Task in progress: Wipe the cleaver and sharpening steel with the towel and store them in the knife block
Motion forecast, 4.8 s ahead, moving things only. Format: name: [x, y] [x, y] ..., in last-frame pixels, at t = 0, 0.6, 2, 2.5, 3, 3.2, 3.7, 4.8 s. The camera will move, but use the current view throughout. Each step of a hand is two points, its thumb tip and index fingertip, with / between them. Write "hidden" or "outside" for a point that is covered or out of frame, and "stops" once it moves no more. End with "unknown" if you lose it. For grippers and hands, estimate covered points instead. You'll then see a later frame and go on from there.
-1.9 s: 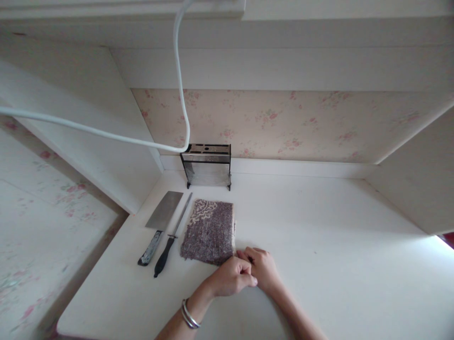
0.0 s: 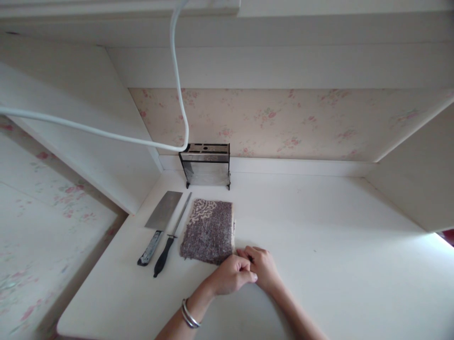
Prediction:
brown patterned towel: [209, 230] [209, 230] [209, 230] [209, 230] [209, 230] [209, 230] [209, 232] [305, 267]
left hand: [256, 279]/[242, 278] [256, 279]/[242, 278] [256, 277]/[243, 278] [256, 277]/[242, 278] [244, 276]/[229, 286] [212, 260]/[207, 266] [210, 266]/[210, 248] [225, 286]/[232, 270]
right hand: [241, 253]/[248, 265] [241, 252]/[248, 265] [240, 251]/[246, 265] [240, 250]/[246, 265] [249, 240]/[248, 255] [247, 238]/[245, 233] unknown

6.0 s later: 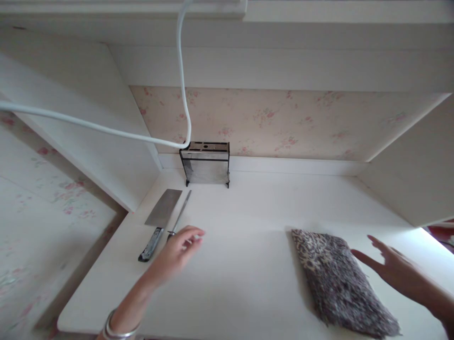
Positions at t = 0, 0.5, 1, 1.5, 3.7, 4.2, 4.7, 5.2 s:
brown patterned towel: [338, 281] [338, 281] [338, 281] hidden hidden [257, 249] [268, 221] [278, 251]
steel cleaver: [160, 218] [160, 218] [160, 218] [160, 220] [229, 237] [256, 196] [230, 273] [253, 218]
left hand: [201, 238]/[206, 234] [182, 178]/[183, 178] [165, 245]/[162, 242] [169, 245]/[164, 240] [214, 270]/[220, 282] [232, 282]/[233, 287] [222, 273]/[230, 285] [229, 275]/[231, 297]
right hand: [347, 249]/[356, 236] [243, 194]/[240, 193] [325, 240]/[334, 235] unknown

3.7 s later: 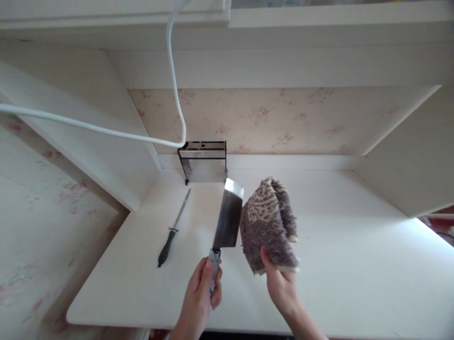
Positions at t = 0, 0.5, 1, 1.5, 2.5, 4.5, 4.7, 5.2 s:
brown patterned towel: hidden [247, 235] [255, 209] [263, 234] [262, 234] [291, 232] [285, 228] [269, 225]
steel cleaver: [226, 230] [252, 191] [228, 262] [250, 211] [258, 205] [252, 215] [250, 213] [270, 199]
left hand: [211, 261]/[218, 272] [229, 271]/[230, 277] [219, 263]/[228, 274] [226, 265]/[229, 285] [223, 263]/[234, 278] [238, 258]/[236, 246] [240, 258]/[238, 248] [244, 267]/[246, 254]

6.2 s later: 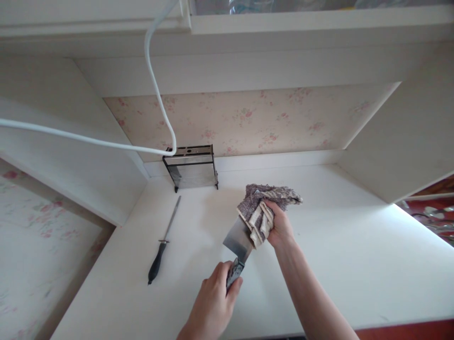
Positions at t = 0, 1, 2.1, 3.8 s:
brown patterned towel: [263, 209] [254, 230] [294, 203] [263, 214]
steel cleaver: [240, 243] [246, 217] [223, 231] [242, 251]
left hand: [237, 278]/[237, 271] [243, 265]/[243, 263] [214, 270]/[222, 283] [221, 267]/[230, 285]
right hand: [263, 201]/[263, 199] [259, 224]/[254, 220] [313, 194]/[301, 192] [265, 205]/[266, 203]

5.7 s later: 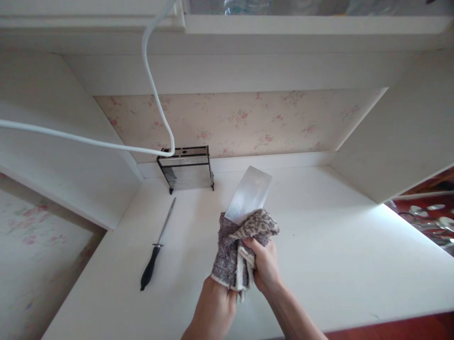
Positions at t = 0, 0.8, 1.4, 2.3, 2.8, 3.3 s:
brown patterned towel: [240, 248] [238, 263] [244, 257] [239, 259] [237, 259] [235, 264]
steel cleaver: [247, 200] [238, 204] [242, 199] [218, 209] [216, 205] [215, 212]
left hand: [237, 278]/[243, 268] [239, 278]/[244, 277] [230, 256]/[237, 255] [242, 264]/[235, 244] [230, 261]/[227, 243] [235, 265]/[232, 249]
right hand: [243, 238]/[248, 225] [241, 261]/[238, 250] [241, 266]/[245, 237] [237, 270]/[241, 236] [229, 275]/[237, 235] [225, 283]/[230, 247]

